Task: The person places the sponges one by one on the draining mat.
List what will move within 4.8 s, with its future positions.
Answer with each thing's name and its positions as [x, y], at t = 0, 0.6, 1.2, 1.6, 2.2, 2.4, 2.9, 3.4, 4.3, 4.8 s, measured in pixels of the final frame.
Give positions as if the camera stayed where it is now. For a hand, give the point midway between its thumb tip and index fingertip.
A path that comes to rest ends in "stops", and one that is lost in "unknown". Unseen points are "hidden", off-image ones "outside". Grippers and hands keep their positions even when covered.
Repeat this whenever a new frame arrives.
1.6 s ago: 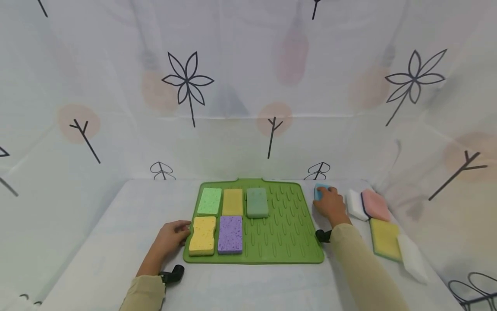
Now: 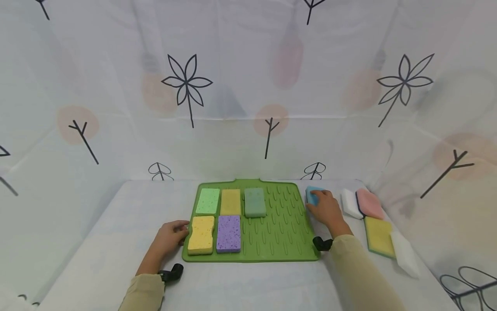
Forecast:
blue sponge: [314, 195] [308, 194] [300, 193] [298, 194] [294, 196] [292, 197] [286, 200] [279, 206] [268, 218] [265, 224]
right hand: [318, 198] [312, 196] [304, 195] [302, 197] unknown

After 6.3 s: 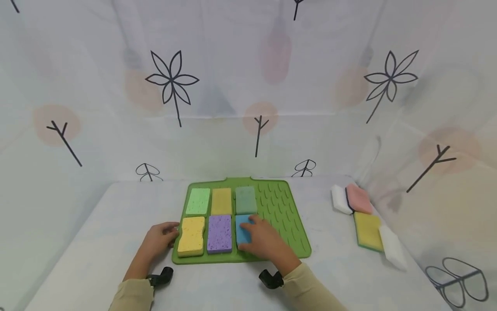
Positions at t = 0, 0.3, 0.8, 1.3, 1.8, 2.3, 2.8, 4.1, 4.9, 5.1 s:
right hand: [246, 236] [246, 235] [246, 234] [252, 230] [260, 224] [273, 214] [288, 206] [329, 199] [350, 204] [354, 206]

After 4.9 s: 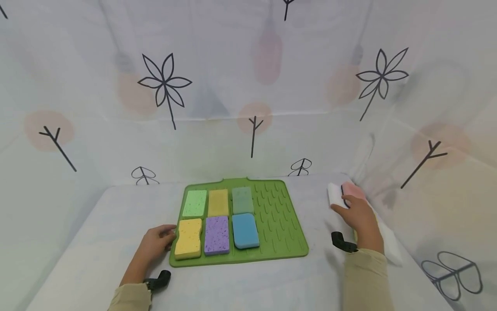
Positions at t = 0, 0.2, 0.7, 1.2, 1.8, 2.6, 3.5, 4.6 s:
yellow sponge with green backing: [364, 228] [364, 228] [362, 229] [363, 225] [361, 225] [347, 219] [309, 202] [279, 193]
right hand: [346, 202] [349, 203] [354, 206] [355, 210] [362, 215] [351, 209] [314, 194] [284, 189]

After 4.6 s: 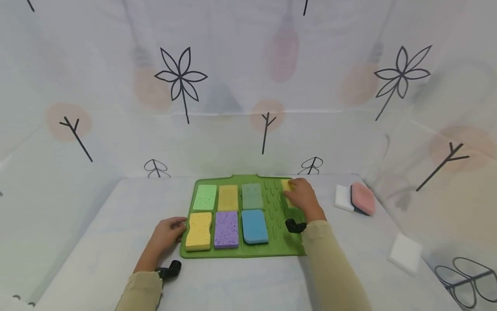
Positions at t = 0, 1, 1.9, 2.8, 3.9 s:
yellow sponge with green backing: [290, 191] [272, 193] stops
right hand: [294, 187] [275, 187] [273, 189] [286, 188] [323, 187]

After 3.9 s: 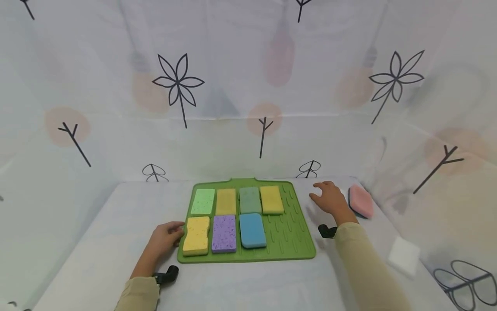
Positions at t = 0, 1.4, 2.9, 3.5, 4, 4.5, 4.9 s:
pink sponge with dark backing: [360, 201] [358, 199] [361, 200] [353, 199] [343, 197] [332, 200] [319, 206]
right hand: [321, 190] [355, 191] [365, 190] [358, 191] [348, 192] [338, 197] [325, 206]

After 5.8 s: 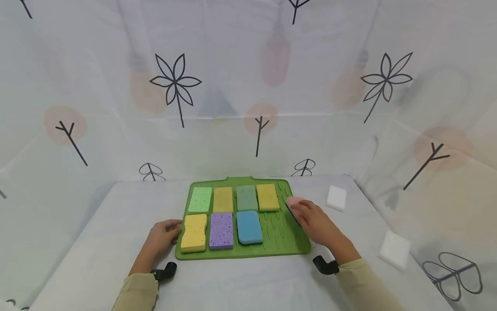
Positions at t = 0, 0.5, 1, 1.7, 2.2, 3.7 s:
pink sponge with dark backing: [297, 210] [287, 216] [276, 220] [273, 224] stops
right hand: [301, 211] [288, 218] [278, 221] [273, 225] [272, 227] [286, 210]

